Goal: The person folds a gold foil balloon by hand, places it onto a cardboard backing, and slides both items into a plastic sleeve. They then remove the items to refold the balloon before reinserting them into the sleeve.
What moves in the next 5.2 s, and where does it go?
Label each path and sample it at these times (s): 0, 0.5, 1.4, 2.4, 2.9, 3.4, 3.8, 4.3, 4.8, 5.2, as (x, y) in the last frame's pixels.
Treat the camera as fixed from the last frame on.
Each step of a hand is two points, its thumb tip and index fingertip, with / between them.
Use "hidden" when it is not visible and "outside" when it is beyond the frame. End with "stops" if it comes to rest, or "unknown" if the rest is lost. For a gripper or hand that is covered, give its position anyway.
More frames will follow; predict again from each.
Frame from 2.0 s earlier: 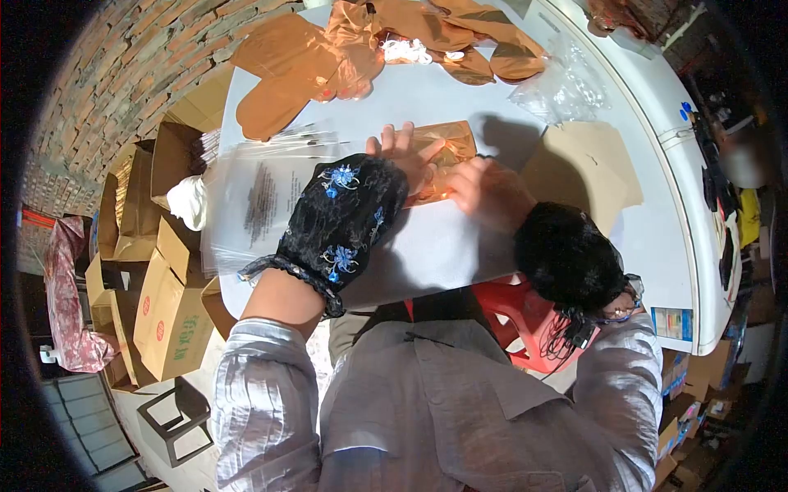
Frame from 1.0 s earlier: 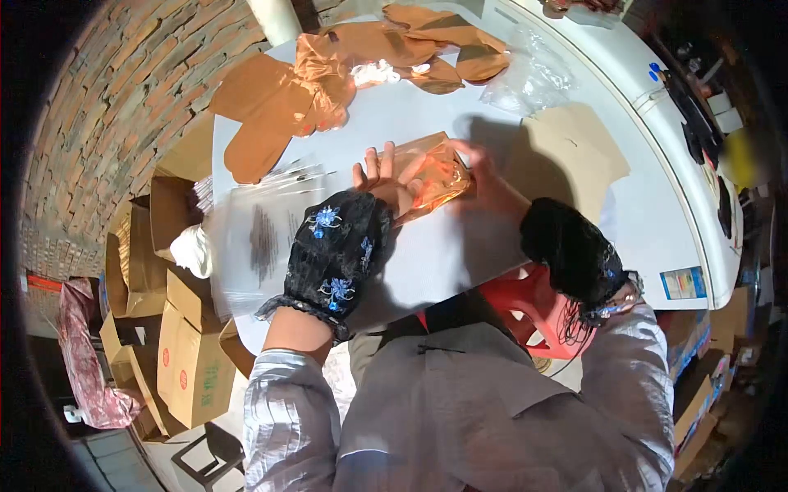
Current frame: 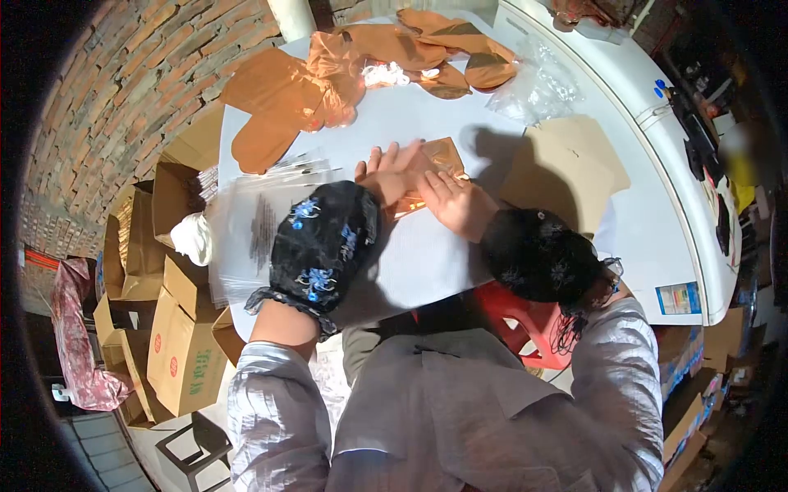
folded gold foil balloon: (428, 170) (465, 172) (494, 220) (577, 254) (560, 223) (569, 228) (505, 216) (493, 212) (504, 209) (529, 216)
beige cardboard backing: (560, 178) (560, 178) (560, 178) (571, 189) (593, 230) (592, 222) (475, 216) (452, 220) stops
small white ribbon coil: (430, 74) (430, 74) (430, 74) (430, 74) (430, 74) (430, 74) (430, 74) (437, 85) (447, 100) (461, 205)
left hand: (418, 179)/(419, 151) (412, 154)/(431, 161) (457, 240)/(460, 226) (515, 183)/(503, 181) (545, 189)/(549, 194) (572, 203)/(570, 211) (437, 198)/(438, 201) (423, 78)/(428, 72) (435, 106)/(435, 105) (453, 205)/(451, 198)
right hand: (436, 196)/(425, 173) (495, 174)/(481, 183) (513, 241)/(505, 240) (579, 290)/(574, 271) (549, 263)/(552, 241) (574, 253)/(560, 237) (526, 240)/(517, 231) (511, 232)/(502, 227) (516, 235)/(508, 236) (531, 264)/(535, 249)

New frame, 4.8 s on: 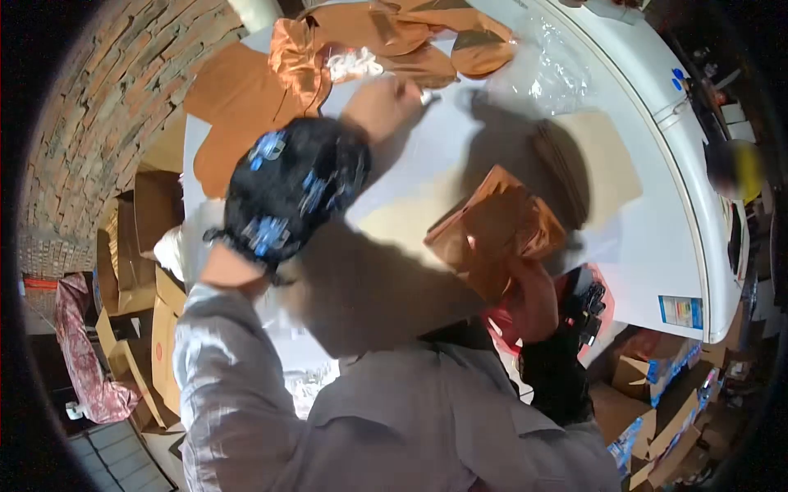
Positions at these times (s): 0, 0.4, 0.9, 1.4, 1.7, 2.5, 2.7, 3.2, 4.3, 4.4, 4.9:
folded gold foil balloon: (495, 234) (525, 246) (464, 244) (454, 242) (460, 239) (468, 239) (468, 246) (467, 251) (441, 255) (436, 254) (429, 249)
small white ribbon coil: (426, 97) (444, 226) hidden hidden hidden hidden hidden hidden hidden hidden hidden
left hand: (411, 105)/(411, 104) (434, 230)/(432, 221) (363, 228)/(367, 212) (392, 234)/(396, 206) (426, 248)/(428, 210) (451, 255)/(458, 214) (453, 256)/(458, 215) (454, 264)/(458, 208) (458, 270)/(449, 201) (457, 270)/(452, 200) (432, 310)/(426, 261)
right hand: (508, 266)/(499, 266) (524, 300)/(529, 282) (477, 276)/(473, 262) (465, 255)/(458, 253) (460, 261)/(455, 251) (458, 259)/(456, 248) (451, 299)/(450, 282) (490, 258)/(485, 226) (440, 235)/(445, 189) (441, 231)/(442, 187) (438, 241)/(443, 198)

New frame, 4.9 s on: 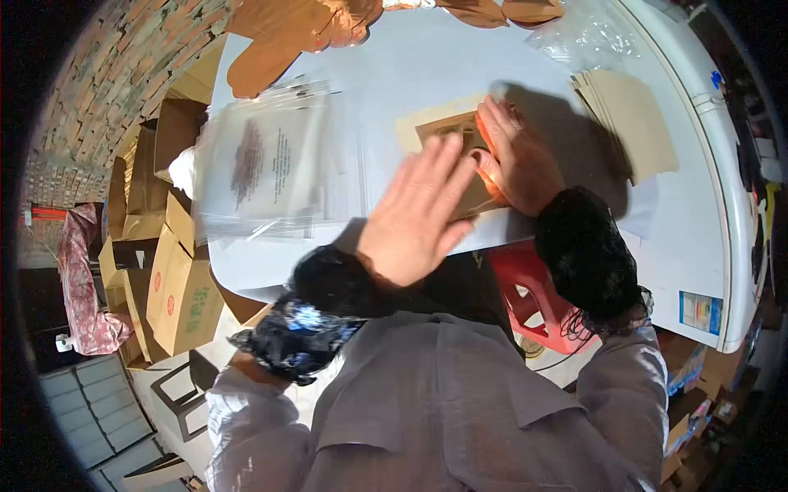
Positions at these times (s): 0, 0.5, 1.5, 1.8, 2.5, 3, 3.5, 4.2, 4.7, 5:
folded gold foil balloon: (465, 160) (489, 156) (497, 157) (495, 159) (492, 155) (500, 153) (496, 162) (578, 202) (581, 253) (540, 276)
beige cardboard backing: (456, 160) (456, 160) (456, 160) (487, 158) (483, 157) (490, 154) (487, 157) (562, 194) (566, 252) (524, 277)
clear printed plastic sleeve: (271, 162) (271, 162) (271, 162) (271, 162) (271, 162) (271, 162) (290, 154) (410, 171) (430, 184) (430, 181)
left hand: (464, 216)/(466, 152) (481, 220)/(479, 166) (485, 221)/(482, 166) (482, 221)/(480, 166) (486, 227)/(484, 172) (486, 225)/(490, 164) (309, 183)/(282, 155) (393, 220)/(404, 179) (426, 242)/(419, 217) (436, 243)/(434, 210)
right hand: (476, 153)/(487, 109) (566, 136)/(565, 113) (564, 174)/(546, 180) (521, 185)/(507, 178) (504, 192)/(499, 185) (501, 209)/(503, 185) (518, 211)/(516, 204) (578, 259)/(586, 232) (573, 309)/(580, 283) (553, 323)/(548, 296)

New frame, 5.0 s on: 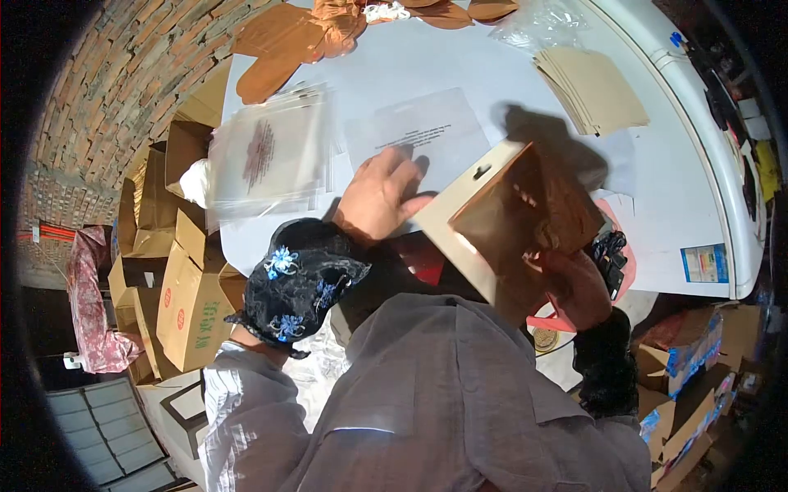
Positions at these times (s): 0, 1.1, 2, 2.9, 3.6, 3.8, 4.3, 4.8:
folded gold foil balloon: (526, 221) (489, 240) (491, 240) (485, 216) (489, 219) (491, 221) (481, 206) (487, 198)
beige cardboard backing: (511, 224) (482, 240) (485, 237) (481, 213) (487, 215) (488, 217) (477, 205) (479, 199)
clear printed plastic sleeve: (414, 145) (424, 144) (419, 147) (436, 122) (429, 124) (432, 126) (423, 120) (488, 75)
left hand: (424, 198)/(420, 169) (436, 179)/(434, 170) (446, 191)/(438, 185) (405, 198)/(401, 186) (412, 183)/(417, 167) (412, 178)/(415, 168) (415, 190)/(416, 174) (390, 170)/(396, 152)
right hand: (547, 264)/(537, 241) (524, 264)/(510, 250) (513, 266)/(504, 248) (507, 247)/(497, 238) (515, 245)/(508, 233) (516, 246)/(508, 235) (498, 232)/(490, 221) (505, 227)/(500, 217)

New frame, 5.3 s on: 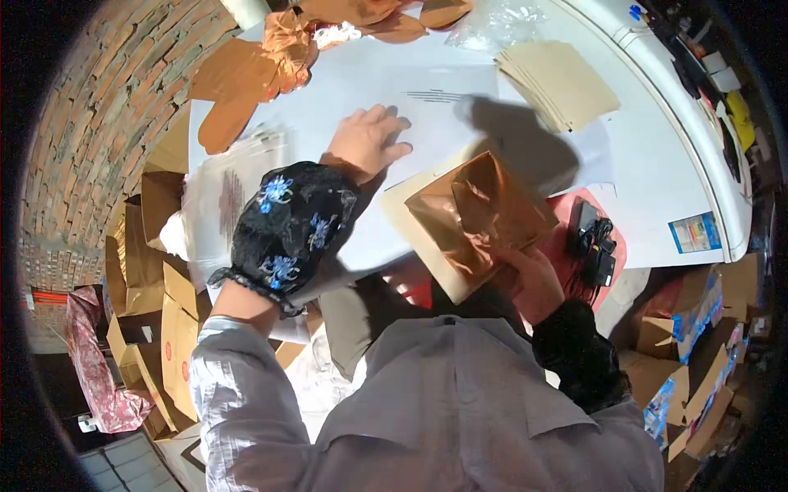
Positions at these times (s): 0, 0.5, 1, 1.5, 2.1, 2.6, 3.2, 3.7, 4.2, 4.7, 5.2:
folded gold foil balloon: (478, 221) (477, 234) (477, 248) (472, 248) (468, 249) (462, 244) (464, 234) (467, 260) (477, 262) (474, 252) (472, 235)
beige cardboard backing: (468, 221) (470, 232) (471, 245) (467, 246) (463, 247) (458, 242) (459, 231) (463, 258) (474, 263) (469, 252) (463, 234)
clear printed plastic sleeve: (436, 101) (400, 146) (386, 166) (377, 177) (388, 179) (383, 175) (392, 159) (416, 167) (439, 168) (420, 167) (415, 162)
left hand: (402, 149)/(405, 124) (403, 194)/(398, 184) (391, 212)/(383, 203) (382, 230)/(381, 217) (380, 260)/(380, 236) (358, 262)/(360, 239) (367, 250)/(368, 230) (365, 256)/(371, 237) (377, 260)/(387, 240) (375, 254)/(385, 232) (392, 250)/(396, 232)
right hand: (500, 252)/(494, 236) (505, 257)/(495, 245) (506, 272)/(495, 259) (505, 266)/(493, 254) (495, 268)/(480, 256) (490, 262)/(478, 254) (495, 254)/(482, 245) (494, 289)/(483, 279) (499, 297)/(489, 284) (497, 282)/(488, 272) (489, 262)/(484, 253)

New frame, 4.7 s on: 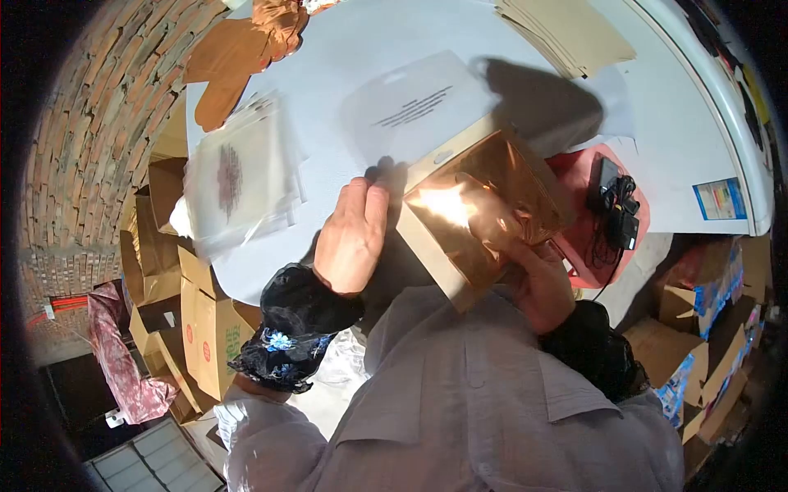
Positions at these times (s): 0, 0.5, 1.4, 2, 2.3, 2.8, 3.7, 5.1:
folded gold foil balloon: (485, 207) (482, 187) (459, 167) (455, 162) (453, 165) (457, 169) (447, 185) (403, 162)
beige cardboard backing: (480, 207) (472, 188) (449, 164) (448, 161) (444, 163) (446, 169) (440, 184) (391, 159)
clear printed plastic sleeve: (412, 111) (407, 106) (381, 105) (377, 110) (378, 108) (375, 117) (380, 114) (354, 99)
left hand: (374, 213)/(384, 188) (392, 207)/(395, 186) (431, 175)/(438, 147) (426, 149)/(423, 127) (429, 140)/(432, 126) (446, 127)/(449, 111) (483, 155)/(470, 136) (424, 221)/(382, 161)
right hand: (512, 240)/(502, 229) (502, 218)/(497, 208) (479, 198)/(468, 195) (473, 193)/(463, 184) (473, 190)/(464, 184) (466, 193)/(455, 185) (458, 197)/(450, 191) (434, 190)/(430, 177)

